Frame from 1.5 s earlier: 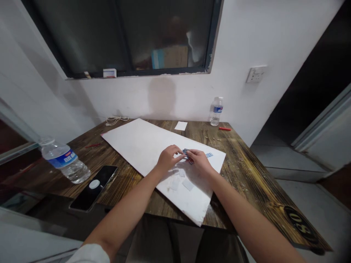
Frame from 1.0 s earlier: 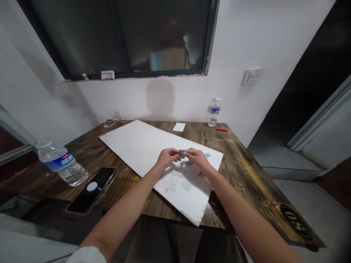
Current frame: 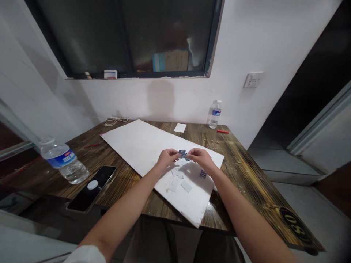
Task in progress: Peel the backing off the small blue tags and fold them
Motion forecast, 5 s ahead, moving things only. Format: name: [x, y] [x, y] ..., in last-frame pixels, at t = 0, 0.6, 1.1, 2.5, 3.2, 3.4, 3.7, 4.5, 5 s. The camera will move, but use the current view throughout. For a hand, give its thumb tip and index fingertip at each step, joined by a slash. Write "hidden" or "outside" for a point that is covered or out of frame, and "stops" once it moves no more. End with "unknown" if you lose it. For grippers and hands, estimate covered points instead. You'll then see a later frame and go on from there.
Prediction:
small blue tag: [191, 155] [191, 155] [190, 156] [192, 155] [189, 150] [182, 150] hidden hidden hidden
right hand: [185, 155]/[189, 157] [192, 150]/[192, 150] [194, 158]/[191, 154] [196, 157]/[190, 151] [192, 152]/[188, 151] [187, 153]/[182, 155] [187, 154]/[181, 156] [187, 158]/[184, 156] [205, 178]/[204, 171]

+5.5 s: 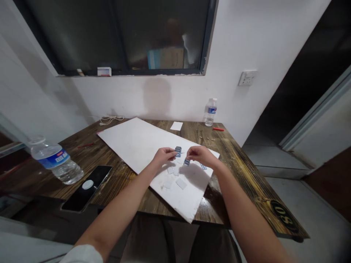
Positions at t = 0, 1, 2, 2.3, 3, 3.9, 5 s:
small blue tag: [187, 161] [182, 154] hidden hidden hidden hidden hidden
small blue tag: [203, 167] [203, 167] [200, 164] [197, 161] [183, 152] hidden hidden
small blue tag: hidden hidden hidden hidden hidden [201, 154] [183, 153]
right hand: [186, 158]/[188, 159] [184, 155]/[186, 154] [206, 171]/[202, 163] [198, 165]/[199, 159] [181, 155]/[185, 151] [201, 153]/[203, 154] [182, 156]/[183, 153]

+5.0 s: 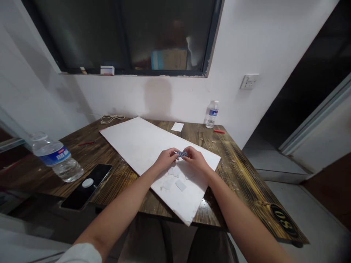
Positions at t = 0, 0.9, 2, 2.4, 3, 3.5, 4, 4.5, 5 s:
stack of small blue tags: [182, 154] [178, 154] [182, 154] [173, 145] [171, 144] [172, 145] [176, 148] [181, 152] [173, 146]
small blue tag with white backing: hidden hidden hidden hidden [177, 172] [174, 170] [180, 159] [181, 154] hidden
left hand: [180, 155]/[181, 154] [177, 157]/[177, 158] [180, 155]/[179, 157] [174, 148]/[171, 151] [172, 147]/[169, 150] [173, 148]/[170, 151] [177, 150]/[173, 154] [182, 156]/[177, 158] [176, 149]/[173, 153]
right hand: [183, 157]/[184, 154] [182, 159]/[182, 156] [182, 153]/[184, 155] [178, 166]/[176, 155] [178, 177]/[175, 172] [177, 167]/[179, 171] [180, 156]/[181, 158] [182, 152]/[186, 155] [175, 164]/[176, 162]

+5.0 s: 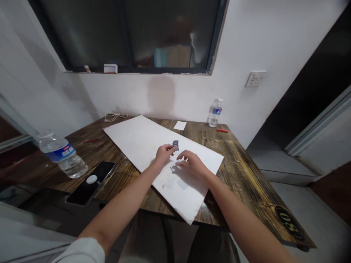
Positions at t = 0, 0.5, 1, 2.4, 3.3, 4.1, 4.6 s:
small blue tag with white backing: [173, 169] [173, 169] [182, 154] hidden hidden hidden hidden
right hand: [177, 163]/[178, 160] [175, 172]/[174, 166] [184, 154]/[184, 155] [184, 161]/[178, 159] [181, 164]/[180, 159] [183, 161]/[184, 163] [184, 162]/[181, 161]

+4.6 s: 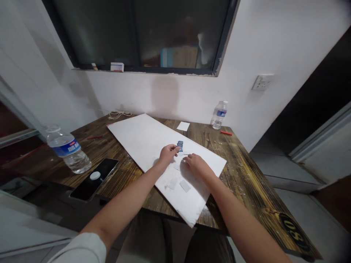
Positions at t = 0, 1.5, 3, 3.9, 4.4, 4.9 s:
stack of small blue tags: [180, 146] [184, 149] [179, 145] [179, 145] [179, 145] [187, 151]
small blue tag with white backing: [184, 160] [185, 151] hidden hidden hidden hidden
small blue tag with white backing: [177, 167] hidden [176, 167] [175, 167] [182, 160] [187, 150]
left hand: [180, 147]/[178, 151] [184, 150]/[182, 153] [179, 146]/[178, 149] [179, 146]/[178, 149] [179, 146]/[178, 150] [187, 154]/[184, 157]
right hand: [187, 163]/[184, 161] [185, 153]/[186, 155] [179, 170]/[175, 170] [180, 169]/[173, 168] [186, 160]/[181, 160] [188, 151]/[190, 154]

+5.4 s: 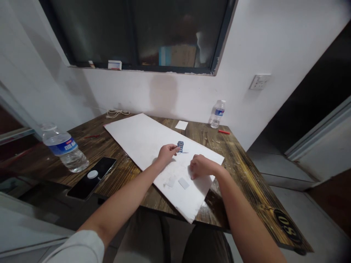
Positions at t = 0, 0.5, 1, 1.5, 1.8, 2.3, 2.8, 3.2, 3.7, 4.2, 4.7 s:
small blue tag with white backing: [192, 175] [189, 163] [186, 149] hidden hidden hidden hidden hidden hidden hidden hidden
small blue tag with white backing: [183, 183] [183, 183] [183, 183] [183, 183] [183, 183] [182, 182] [181, 164] [187, 147] [185, 147] hidden hidden
small blue tag with white backing: [171, 181] [171, 181] [171, 181] [171, 181] [171, 181] [171, 181] [171, 181] [171, 181] [171, 181] [171, 180] [177, 164]
right hand: [194, 179]/[191, 171] [188, 165]/[189, 165] [189, 151]/[185, 153] [183, 161]/[183, 154] [184, 187]/[180, 175] [184, 188]/[181, 180] [180, 168]/[181, 166] [188, 150]/[187, 153] [184, 154]/[182, 153] [172, 187]/[167, 181] [176, 165]/[177, 167]

